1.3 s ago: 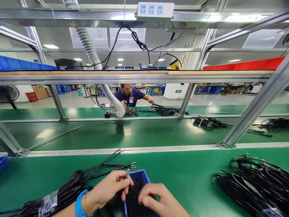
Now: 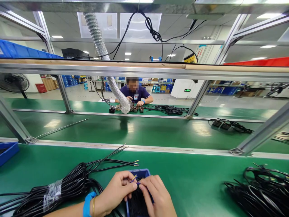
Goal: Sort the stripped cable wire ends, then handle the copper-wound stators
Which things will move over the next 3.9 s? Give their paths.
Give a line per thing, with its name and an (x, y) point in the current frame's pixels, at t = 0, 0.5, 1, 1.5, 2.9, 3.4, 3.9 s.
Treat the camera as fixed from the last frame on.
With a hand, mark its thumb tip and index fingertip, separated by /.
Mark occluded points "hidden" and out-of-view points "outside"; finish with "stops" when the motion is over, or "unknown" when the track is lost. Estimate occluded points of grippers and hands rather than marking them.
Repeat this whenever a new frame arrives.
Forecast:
black cable with stripped wire ends: (133, 180) (132, 180) (134, 181) (134, 182) (135, 184) (134, 210) (136, 182)
left hand: (139, 185)/(135, 184) (137, 183)/(134, 185) (140, 186)/(137, 185) (139, 188)/(136, 189) (139, 190)/(134, 186) outside/(136, 208) (138, 184)/(135, 186)
right hand: (143, 184)/(138, 185) (147, 182)/(142, 182) (146, 184)/(138, 182) (147, 183)/(141, 183) (143, 188)/(140, 189) (150, 199)/(144, 208) (137, 184)/(134, 190)

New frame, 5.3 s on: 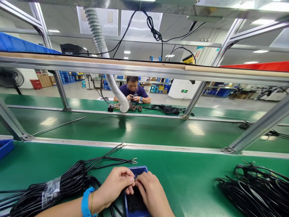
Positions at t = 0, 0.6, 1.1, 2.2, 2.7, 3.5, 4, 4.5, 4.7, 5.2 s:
black cable with stripped wire ends: (135, 178) (136, 179) (137, 181) (136, 182) (136, 189) hidden hidden hidden hidden hidden
bunch of black cables with stripped ends: (109, 160) (109, 160) (109, 160) (109, 160) (109, 160) (118, 147) (132, 168) (132, 171) (134, 172) (134, 173)
left hand: (138, 178)/(134, 179) (138, 179)/(135, 182) (138, 182)/(136, 185) (138, 183)/(134, 184) (140, 195)/(134, 183) (116, 154)/(117, 151) (137, 178)/(134, 175) (138, 178)/(137, 179) (138, 182)/(138, 181) (142, 179)/(139, 181)
right hand: (137, 179)/(135, 185) (145, 180)/(142, 181) (143, 177)/(142, 183) (144, 180)/(144, 186) (138, 186)/(137, 192) (136, 188)/(132, 184) (137, 181)/(135, 183) (148, 173)/(145, 180) (149, 174)/(147, 181) (146, 176)/(143, 178)

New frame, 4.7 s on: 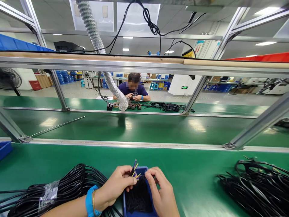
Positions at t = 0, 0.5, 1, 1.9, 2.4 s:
right hand: (148, 173)/(145, 180) (144, 176)/(142, 178) (145, 177)/(143, 175) (145, 178)/(144, 178) (147, 174)/(146, 174)

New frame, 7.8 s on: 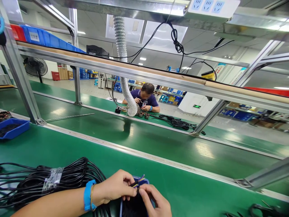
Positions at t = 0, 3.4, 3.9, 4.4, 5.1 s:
left hand: (136, 195)/(134, 191) (139, 188)/(134, 184) (137, 190)/(133, 185) (137, 193)/(133, 186) (135, 193)/(132, 190)

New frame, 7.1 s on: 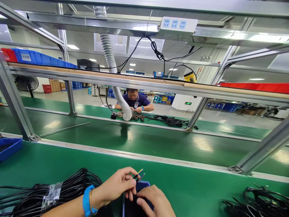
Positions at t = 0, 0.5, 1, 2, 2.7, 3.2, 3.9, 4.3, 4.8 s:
bunch of black cables with stripped ends: (135, 177) (135, 186) (134, 184) (133, 185) (134, 186) stops
small black sleeve: hidden hidden hidden (156, 184) (149, 186) (143, 190) (144, 189) (143, 190) (142, 192)
left hand: (140, 184)/(138, 182) (141, 191)/(136, 193) (142, 189)/(137, 192) (141, 192)/(136, 194) (140, 192)/(137, 193) (141, 192)/(136, 195) (140, 194)/(136, 195) stops

